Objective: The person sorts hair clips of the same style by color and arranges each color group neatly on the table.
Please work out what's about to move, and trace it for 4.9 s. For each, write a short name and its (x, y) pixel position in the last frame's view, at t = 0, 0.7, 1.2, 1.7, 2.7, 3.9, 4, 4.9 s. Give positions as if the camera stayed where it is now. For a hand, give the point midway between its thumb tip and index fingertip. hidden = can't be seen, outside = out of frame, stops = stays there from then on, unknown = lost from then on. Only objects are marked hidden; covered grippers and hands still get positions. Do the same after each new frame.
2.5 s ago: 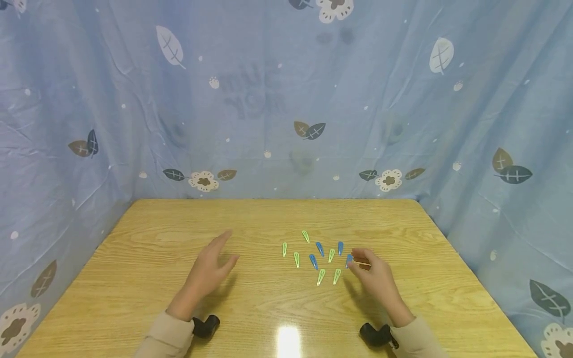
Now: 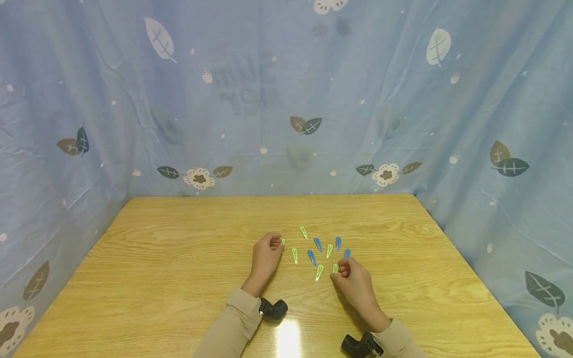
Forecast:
green snap hair clip: (283, 242) (283, 242) (284, 242) (285, 243) (265, 241) (243, 242) stops
left hand: (284, 242) (284, 242) (285, 244) (285, 246) (264, 239) (240, 240) (240, 241) (244, 244)

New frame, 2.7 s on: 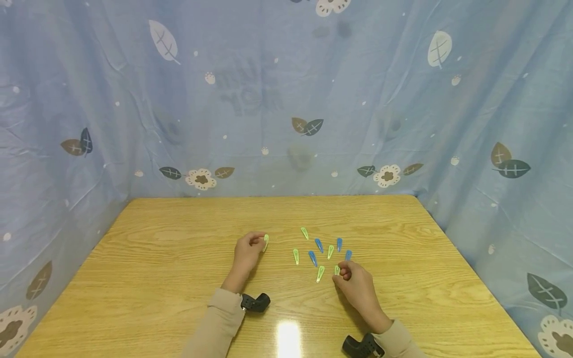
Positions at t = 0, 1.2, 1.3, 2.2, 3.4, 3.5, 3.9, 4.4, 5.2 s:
green snap hair clip: (266, 242) (244, 243) stops
green snap hair clip: (337, 271) (337, 271) (337, 271) (337, 270) (305, 261) (298, 258) (273, 252) (256, 247) (248, 242)
left hand: (265, 240) (241, 241) (242, 241) (245, 244) stops
right hand: (338, 275) (338, 275) (338, 275) (340, 274) (307, 261) (300, 258) (275, 252) (257, 247) (252, 244)

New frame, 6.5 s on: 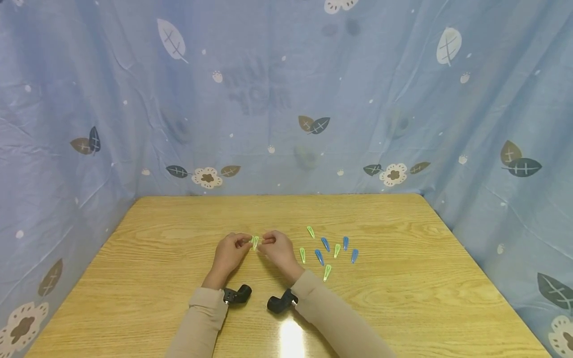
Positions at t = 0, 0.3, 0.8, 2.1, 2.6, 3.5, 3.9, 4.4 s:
green snap hair clip: (327, 271) (327, 271) (327, 271) (327, 271) (330, 268) (325, 262) (306, 257) (282, 253)
right hand: (261, 244) (268, 244) (297, 252) (331, 271) (333, 272) (328, 264) (309, 258) (285, 254)

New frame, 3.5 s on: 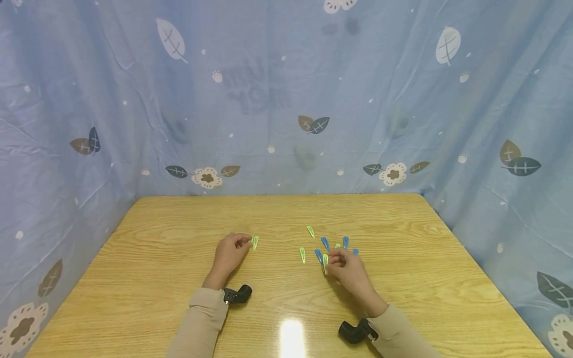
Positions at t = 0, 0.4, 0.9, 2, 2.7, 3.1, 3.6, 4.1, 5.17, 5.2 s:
green snap hair clip: (325, 262) (306, 257) (282, 253) (261, 241) stops
right hand: (328, 263) (309, 258) (285, 254) (264, 241) (264, 241) (265, 242) (279, 240) (303, 243) (341, 251) (341, 250)

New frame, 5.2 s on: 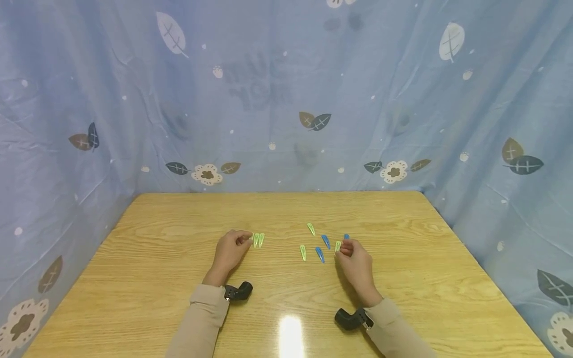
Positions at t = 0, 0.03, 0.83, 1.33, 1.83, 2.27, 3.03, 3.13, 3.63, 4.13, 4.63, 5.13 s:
green snap hair clip: (338, 247) (338, 247) (336, 243) (334, 241) (323, 241) (308, 243) (273, 244) (271, 242) (266, 238) stops
right hand: (342, 248) (341, 248) (340, 246) (337, 243) (326, 243) (310, 244) (275, 244) (273, 243) (269, 239) (268, 240) (269, 239) (277, 240)

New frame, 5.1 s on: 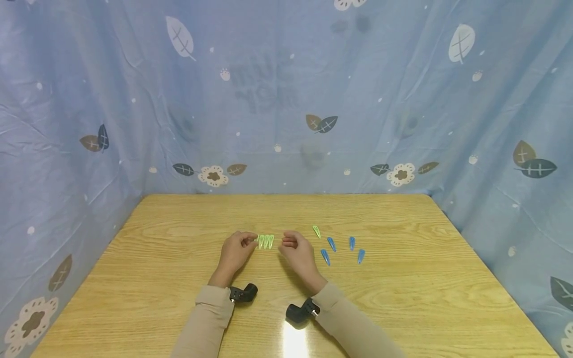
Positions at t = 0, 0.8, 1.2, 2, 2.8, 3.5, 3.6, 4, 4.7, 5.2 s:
green snap hair clip: (309, 253) (309, 253) (309, 253) (308, 251) (302, 251) (286, 246) (284, 245) (278, 242) stops
right hand: (282, 242) (310, 251) (314, 252) (311, 251) (304, 250) (288, 244) (286, 243) (280, 241) stops

